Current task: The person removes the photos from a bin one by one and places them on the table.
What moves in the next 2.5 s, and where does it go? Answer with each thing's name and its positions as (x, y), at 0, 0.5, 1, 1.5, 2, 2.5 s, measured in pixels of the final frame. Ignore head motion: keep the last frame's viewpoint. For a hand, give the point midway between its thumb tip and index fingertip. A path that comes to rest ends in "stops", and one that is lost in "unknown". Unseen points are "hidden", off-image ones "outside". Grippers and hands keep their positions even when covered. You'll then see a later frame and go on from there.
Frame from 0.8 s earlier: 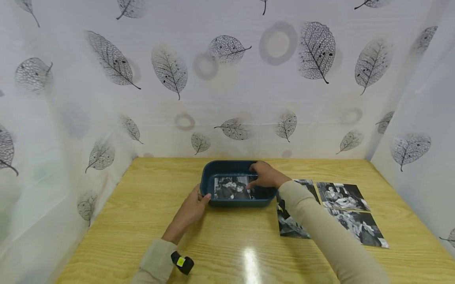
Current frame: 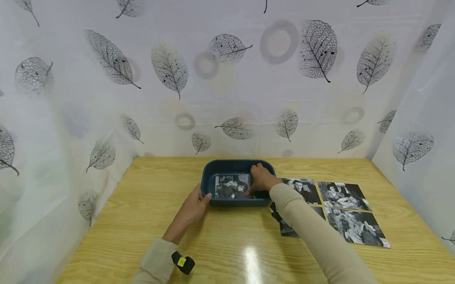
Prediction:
black-and-white photo: (235, 187) (234, 185) (240, 174) (251, 174) (254, 209) (251, 231)
right hand: (248, 185) (251, 175) (258, 163) (273, 163) (274, 195) (269, 216)

